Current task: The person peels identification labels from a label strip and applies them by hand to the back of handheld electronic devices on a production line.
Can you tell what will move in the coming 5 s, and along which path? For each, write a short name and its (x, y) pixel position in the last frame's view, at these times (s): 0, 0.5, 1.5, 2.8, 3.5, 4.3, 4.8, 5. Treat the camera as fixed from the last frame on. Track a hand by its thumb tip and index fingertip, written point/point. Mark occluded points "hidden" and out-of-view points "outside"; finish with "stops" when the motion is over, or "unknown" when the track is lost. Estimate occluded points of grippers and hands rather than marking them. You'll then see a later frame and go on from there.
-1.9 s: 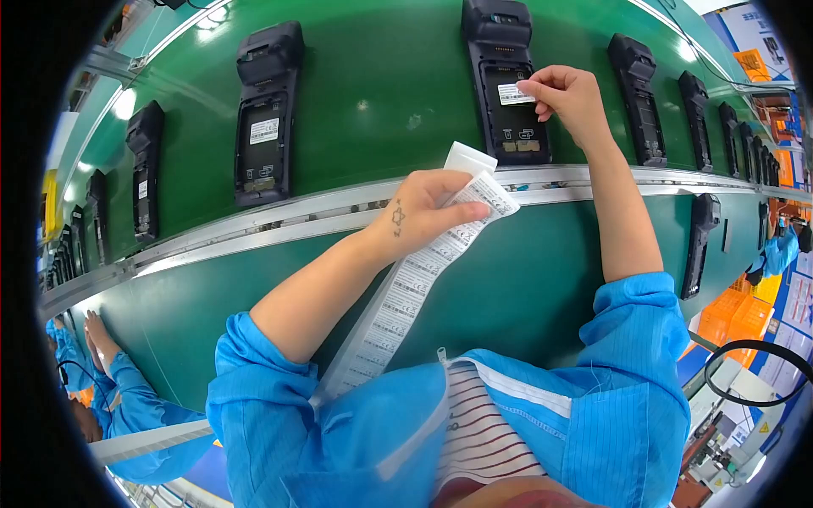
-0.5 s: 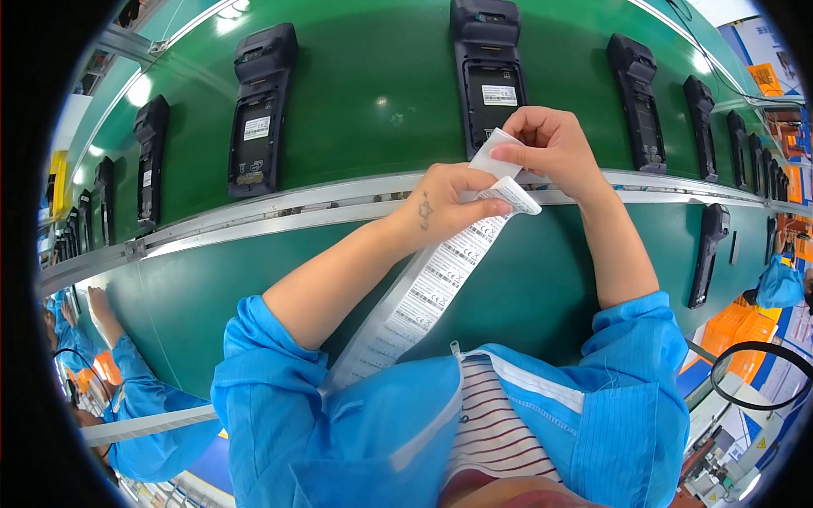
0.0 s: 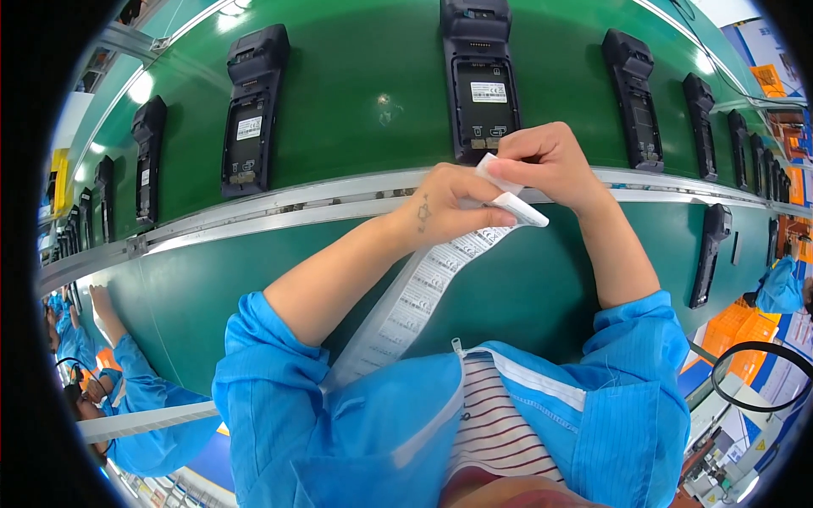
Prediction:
long white printed label strip: (422, 287) (452, 278) (470, 277) (524, 256) (544, 256) (562, 257) (576, 265) (572, 266)
plain white sticker backing strip: (495, 173) (504, 143) (546, 152) (551, 149) (567, 154) (590, 156) (611, 166) (614, 160)
white barcode label: hidden hidden hidden (577, 161) (633, 111) (629, 113) (639, 117) (639, 117)
left hand: (504, 223)/(517, 207) (518, 187)/(522, 177) (555, 204)/(558, 192) (576, 191)/(570, 179) (586, 190)/(580, 187) (600, 203)/(600, 196) (614, 217)/(613, 208) (614, 213)/(610, 207)
right hand: (493, 170)/(501, 174) (521, 92)/(521, 93) (486, 80)/(498, 79) (593, 174)/(596, 169) (637, 105)/(640, 109) (632, 103)/(640, 107) (620, 173)/(615, 163) (625, 166)/(621, 162)

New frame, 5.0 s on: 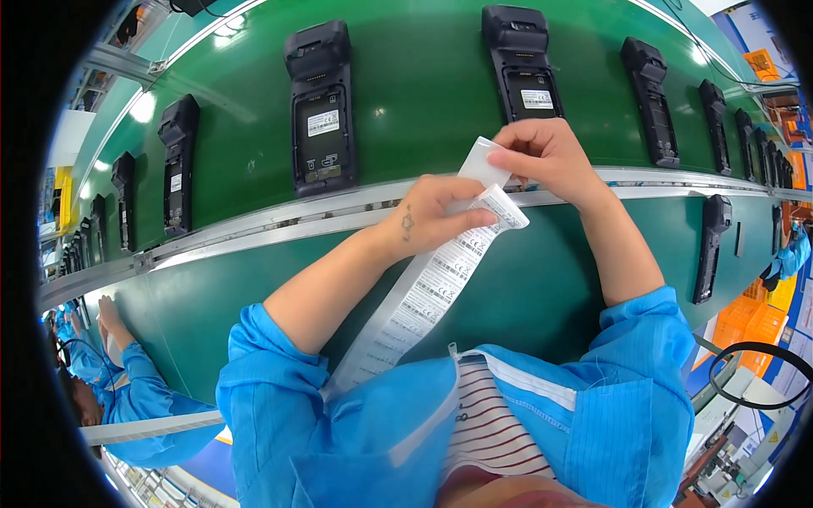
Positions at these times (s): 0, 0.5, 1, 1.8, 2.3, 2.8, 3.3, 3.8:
long white printed label strip: (432, 290) (453, 291) (460, 285) (478, 281) (489, 278) (511, 272) (524, 258) (531, 265)
plain white sticker backing strip: (484, 161) (493, 182) (495, 158) (523, 160) (536, 157) (538, 150) (538, 148) (557, 161)
white barcode label: hidden hidden hidden hidden hidden hidden (567, 169) (675, 101)
left hand: (489, 226)/(491, 217) (506, 233)/(511, 220) (513, 207)/(516, 202) (538, 217)/(537, 208) (551, 209)/(558, 197) (555, 184)/(558, 194) (559, 183)/(556, 190) (566, 204)/(564, 199)
right hand: (493, 168)/(495, 162) (500, 187)/(507, 189) (519, 140)/(518, 136) (532, 85)/(538, 87) (528, 86)/(547, 88) (573, 170)/(567, 172) (579, 179)/(582, 174) (679, 105)/(679, 108)

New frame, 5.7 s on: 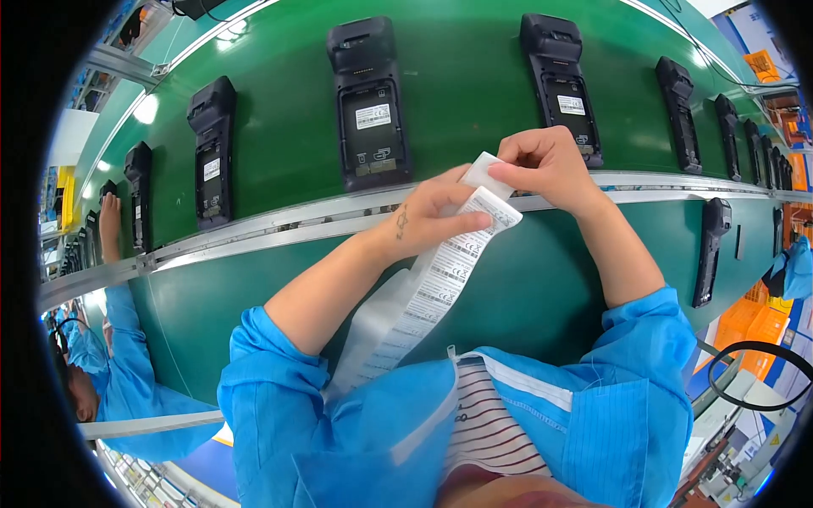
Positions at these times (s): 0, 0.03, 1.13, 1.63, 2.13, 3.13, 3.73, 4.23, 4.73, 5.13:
long white printed label strip: (434, 290) (435, 290) (457, 281) (476, 282) (492, 277) (523, 263) (543, 260) stops
plain white sticker backing strip: (486, 174) (489, 175) (496, 162) (517, 165) (530, 165) (556, 162) (553, 158) (552, 157) (557, 150) (568, 161)
white barcode label: hidden hidden hidden hidden hidden hidden (586, 181) (589, 181) (593, 169) (615, 155)
left hand: (487, 221)/(497, 216) (488, 217)/(498, 210) (511, 205)/(516, 197) (532, 212)/(534, 207) (546, 212)/(544, 207) (566, 192)/(570, 188) (565, 182)/(564, 189) (565, 179)/(557, 193) (573, 178)/(569, 183) (582, 195)/(575, 181)
right hand: (490, 174)/(497, 176) (492, 174)/(498, 179) (516, 161)/(515, 158) (580, 89)/(582, 92) (568, 94)/(571, 95) (571, 154)/(570, 152) (582, 187)/(585, 193) (585, 185)/(584, 185) (588, 183)/(587, 178) (603, 163)/(606, 162)

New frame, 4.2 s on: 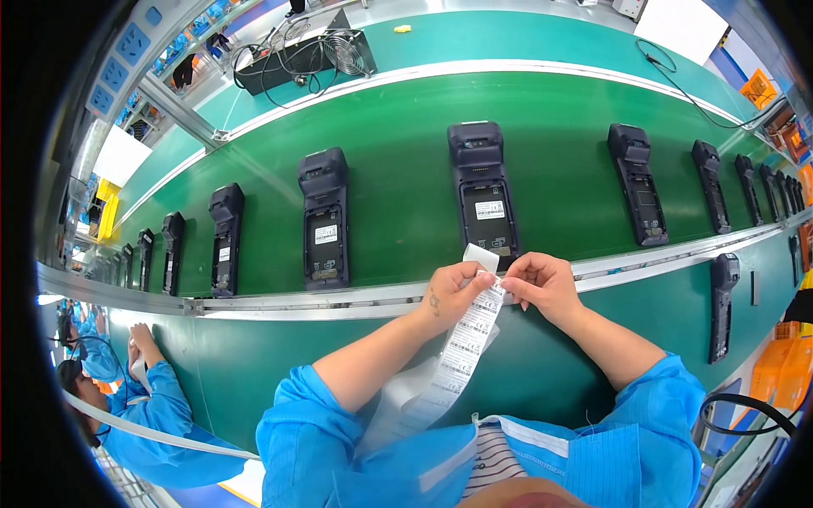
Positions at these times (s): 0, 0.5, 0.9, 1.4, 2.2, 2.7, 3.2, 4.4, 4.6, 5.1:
long white printed label strip: (460, 356) (469, 348) (469, 352) (482, 346) (493, 340) (502, 340) (512, 337) (527, 348) (536, 344) (539, 349)
plain white sticker backing strip: (480, 258) (485, 251) (500, 259) (511, 259) (518, 258) (526, 258) (535, 257) (564, 257) (568, 259) (568, 268)
white barcode label: (493, 282) (497, 269) (519, 251) (670, 175) (637, 179) (620, 197) (616, 198) (613, 205) stops
left hand: (490, 278)/(488, 291) (498, 276)/(502, 280) (513, 291)/(512, 277) (516, 292)/(520, 284) (520, 288)/(519, 286) (528, 287)/(527, 288) (538, 287)/(537, 287) (563, 299)/(565, 297) (569, 294)/(573, 283) (571, 295)/(579, 284)
right hand: (505, 283)/(508, 282) (512, 280)/(514, 275) (534, 257)/(537, 256) (676, 180)/(677, 179) (647, 174)/(648, 180) (626, 190)/(630, 193) (623, 191)/(627, 194) (570, 253)/(572, 254) (576, 258)/(579, 261) (574, 272)/(579, 275)

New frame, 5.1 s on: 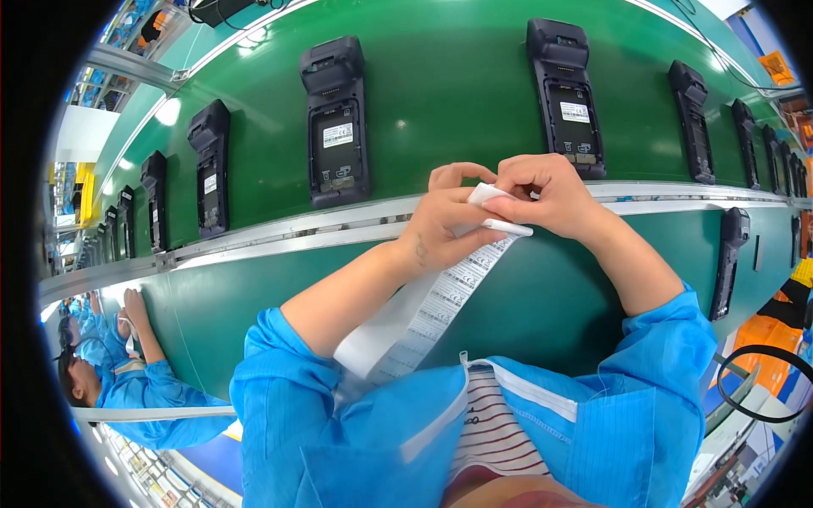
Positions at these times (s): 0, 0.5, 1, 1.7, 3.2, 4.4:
long white printed label strip: (440, 305) (456, 304) (476, 295) (496, 296) (532, 273) (564, 262)
plain white sticker backing strip: (488, 197) (505, 196) (504, 173) (543, 178) (555, 168) (577, 174)
white barcode label: hidden hidden hidden hidden (570, 185) (685, 133)
left hand: (494, 233)/(506, 220) (518, 244)/(529, 232) (512, 207)/(517, 196) (553, 223)/(556, 216) (568, 192)/(566, 206) (579, 207)/(578, 199)
right hand: (494, 205)/(504, 209) (508, 203)/(520, 212) (527, 173)/(531, 169) (576, 96)/(581, 101) (587, 199)/(590, 194) (690, 127)/(692, 133)

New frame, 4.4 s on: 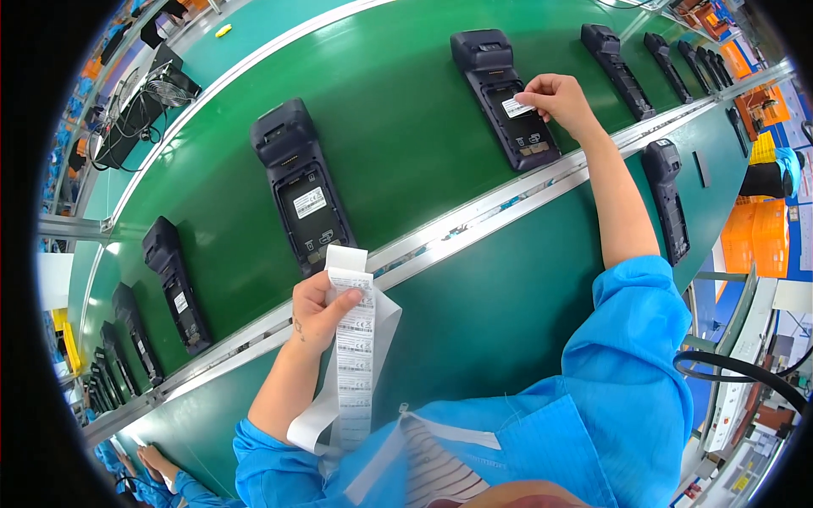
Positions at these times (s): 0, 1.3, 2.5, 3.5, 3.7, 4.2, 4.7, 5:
long white printed label strip: (354, 356) (381, 345) (400, 353) (424, 328) (427, 325) (440, 317) (450, 311) (456, 310)
plain white sticker backing strip: (346, 258) (379, 244) (416, 247) (417, 214) (420, 213) (431, 207) (442, 202) (446, 198)
white barcode label: (517, 105) (507, 114) (496, 124) stops
left hand: (356, 293)/(359, 282) (388, 281)/(401, 267) (433, 286)/(439, 269) (439, 251)/(445, 242) (442, 250)/(446, 240) (453, 245)/(457, 236) (464, 238)/(467, 230) (471, 234)/(471, 225)
right hand: (519, 95)/(528, 99) (513, 106)/(542, 106) (418, 247)/(435, 250) (501, 105)/(508, 109) (496, 110)/(503, 114) (493, 112)/(501, 114) (489, 115)/(499, 116) (491, 116)/(515, 114)

